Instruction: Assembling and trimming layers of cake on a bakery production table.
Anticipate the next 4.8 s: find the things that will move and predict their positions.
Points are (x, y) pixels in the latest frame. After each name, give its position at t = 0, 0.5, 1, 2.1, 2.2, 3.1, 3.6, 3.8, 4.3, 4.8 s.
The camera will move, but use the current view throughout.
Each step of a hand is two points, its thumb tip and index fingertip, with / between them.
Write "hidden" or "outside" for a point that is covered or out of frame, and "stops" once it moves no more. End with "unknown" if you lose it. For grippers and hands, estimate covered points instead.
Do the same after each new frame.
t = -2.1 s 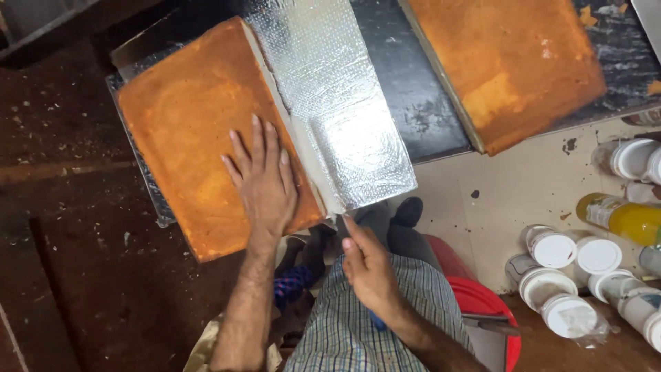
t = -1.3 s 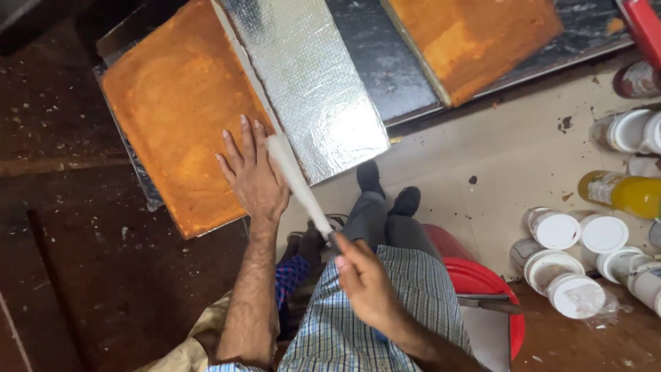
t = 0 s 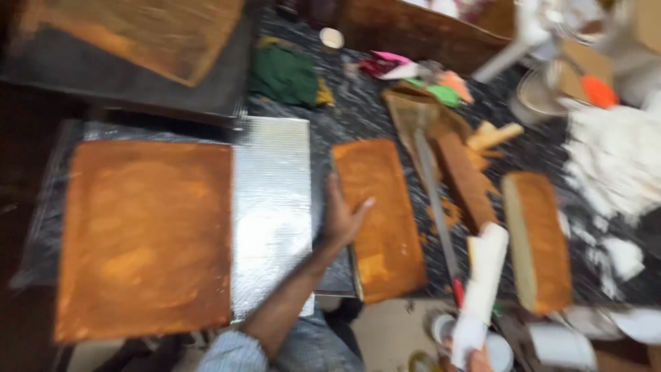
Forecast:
blue-handled palette knife: hidden hidden (514, 323) (386, 241) (405, 234) (347, 226) (407, 256) (385, 272) (368, 209) (377, 300)
black baking tray with parchment: (129, 46) (174, 11) (160, 18) (91, 320) stops
left hand: (372, 202)/(332, 176) (186, 103)/(232, 98) (170, 90)/(250, 90) (322, 228)/(396, 236) (346, 239)/(422, 255) (432, 348)/(432, 305) (404, 328)/(410, 288) (417, 314)/(414, 278) (426, 313)/(420, 283) (418, 323)/(409, 290)

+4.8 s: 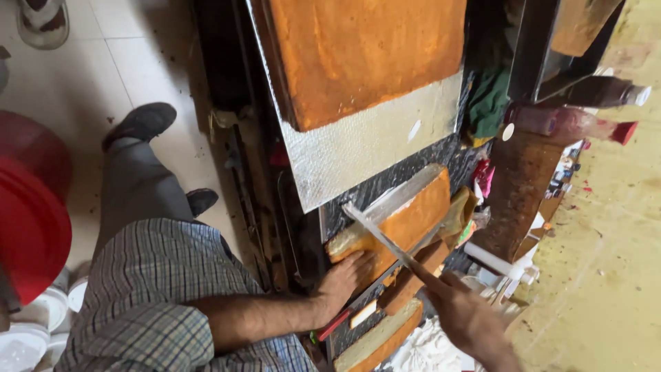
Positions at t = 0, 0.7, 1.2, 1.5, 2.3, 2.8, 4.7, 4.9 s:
blue-handled palette knife: (395, 248) (408, 275) (446, 243) (482, 222) (375, 303) (452, 245) outside outside
large square cake slab: (367, 41) (367, 41) (367, 41) (367, 41) (367, 41) (367, 41) outside (472, 55)
silver foil cake board: (372, 139) (372, 139) (372, 139) (372, 139) (372, 139) (372, 139) (397, 98) (466, 178)
left hand: (332, 286)/(357, 266) (331, 301)/(375, 285) (312, 322)/(353, 302) (331, 309)/(361, 294) (348, 288)/(372, 269) (362, 273)/(385, 240) (291, 133)/(308, 124) (395, 238)/(409, 228)
right hand: (425, 296)/(411, 267) (455, 315)/(425, 283) (471, 277)/(460, 252) (498, 253)/(491, 231) (416, 365)/(399, 326) (387, 274)/(407, 257) outside outside

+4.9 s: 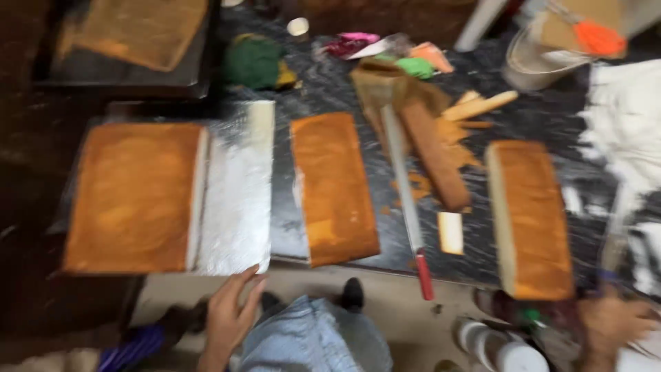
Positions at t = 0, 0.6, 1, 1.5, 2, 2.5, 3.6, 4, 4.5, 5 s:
blue-handled palette knife: (616, 238) (591, 231) stops
large square cake slab: (139, 198) (122, 206) stops
silver foil cake board: (232, 196) (204, 124) stops
narrow rectangular cake slab: (333, 189) (329, 187) (323, 186) (319, 184) (315, 187) (270, 210) (229, 209) (219, 200) (211, 200) (211, 200)
left hand: (260, 286)/(256, 269) (286, 128)/(275, 111) (324, 141)/(319, 126) (329, 137)/(313, 130) (324, 140)/(324, 125) (287, 152)/(287, 137) (171, 220)/(155, 193) (191, 288)/(186, 238) (195, 302)/(192, 253) (175, 223)/(169, 189)
right hand: (590, 298)/(608, 279) (353, 223)/(373, 214) (351, 225)/(373, 214) (338, 218)/(357, 207) (326, 218)/(345, 189) (289, 253)/(310, 222) (259, 255)/(280, 222) (238, 298)/(230, 245) (230, 285)/(225, 248) (204, 217)/(212, 201)

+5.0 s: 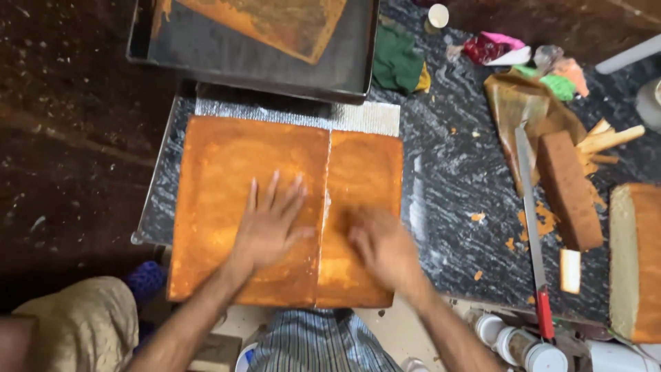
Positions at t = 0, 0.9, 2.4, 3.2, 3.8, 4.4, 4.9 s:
large square cake slab: (251, 210) (251, 210) (251, 210) (251, 210) (237, 209) (202, 209) (210, 228)
silver foil cake board: (356, 118) (356, 118) (356, 118) (356, 118) (362, 132) (374, 144) (381, 163)
narrow rectangular cake slab: (362, 217) (363, 216) (385, 233) (385, 233) (344, 226) (307, 246) (299, 278)
long red-handled knife: (533, 229) (533, 229) (533, 229) (533, 229) (533, 229) (517, 236) (420, 302)
left hand: (312, 232)/(301, 188) (330, 185)/(321, 143) (304, 252)/(271, 216) (240, 280)/(202, 262) (237, 301)/(273, 264) (194, 305)/(218, 253) (183, 331)/(208, 279)
right hand: (354, 235)/(356, 213) (399, 180)/(410, 157) (341, 254)/(371, 216) (265, 205)/(272, 158) (488, 321)/(491, 306) (511, 315)/(532, 295) (423, 333)/(428, 315)

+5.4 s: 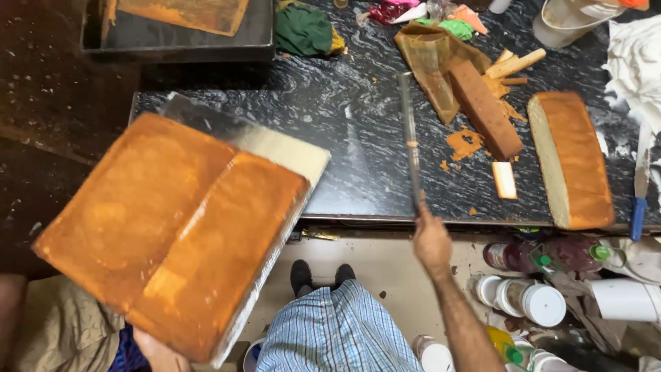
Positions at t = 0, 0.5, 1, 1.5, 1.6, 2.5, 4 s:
large square cake slab: (139, 207) (246, 184) (280, 152) (290, 146) (287, 150) (288, 138) (288, 138)
silver foil cake board: (279, 148) (352, 185) (377, 170) (386, 166) (383, 170) (372, 173) (372, 173)
narrow rectangular cake slab: (222, 253) (277, 276) (298, 242) (309, 232) (306, 236) (309, 223) (309, 223)
long red-handled knife: (414, 160) (448, 174) (448, 174) (448, 174) (448, 174) (440, 180) (391, 176)
left hand: (130, 320)/(154, 289) (172, 255)/(209, 251) (231, 263)/(225, 256) (240, 227)/(214, 209) (242, 228)/(214, 208) (355, 263)/(358, 218) (345, 111)/(337, 93)
right hand: (418, 220)/(422, 204) (408, 215)/(411, 204) (403, 246)/(414, 233) (366, 219)/(375, 195) (360, 222)/(372, 195) (452, 250)/(465, 221) (393, 233)/(394, 238)

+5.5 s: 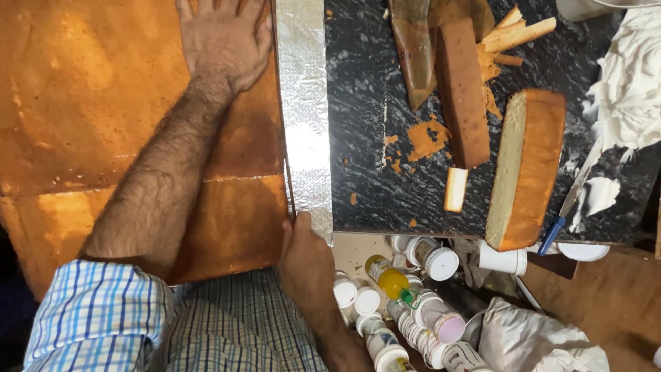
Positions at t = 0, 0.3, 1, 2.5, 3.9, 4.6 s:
long red-handled knife: (285, 145) (285, 150) (287, 208) (288, 257) (401, 146) (401, 146)
right hand: (288, 224)/(296, 227) (288, 227)/(297, 229) (284, 260)/(295, 257) (284, 304)/(292, 302) (400, 223)/(415, 221) (448, 213)/(452, 208)

